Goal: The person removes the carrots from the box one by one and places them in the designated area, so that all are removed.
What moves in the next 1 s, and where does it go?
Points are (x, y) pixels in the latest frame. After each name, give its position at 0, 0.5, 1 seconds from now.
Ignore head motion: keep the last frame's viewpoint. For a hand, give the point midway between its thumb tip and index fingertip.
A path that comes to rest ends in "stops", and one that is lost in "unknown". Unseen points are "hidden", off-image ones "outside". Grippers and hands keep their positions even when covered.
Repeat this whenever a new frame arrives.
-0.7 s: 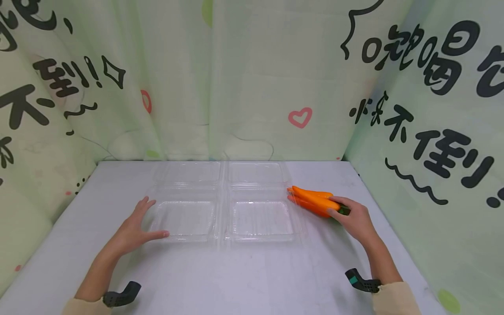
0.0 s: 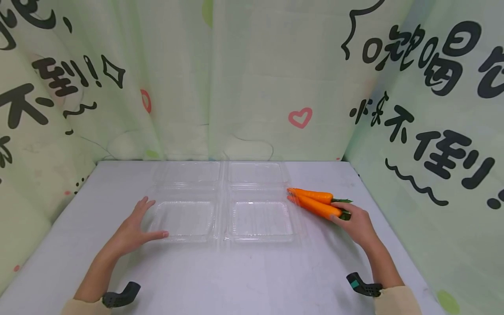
orange carrot with green top: (321, 208) (312, 209) (309, 213)
right hand: (335, 209) (326, 212) (323, 213)

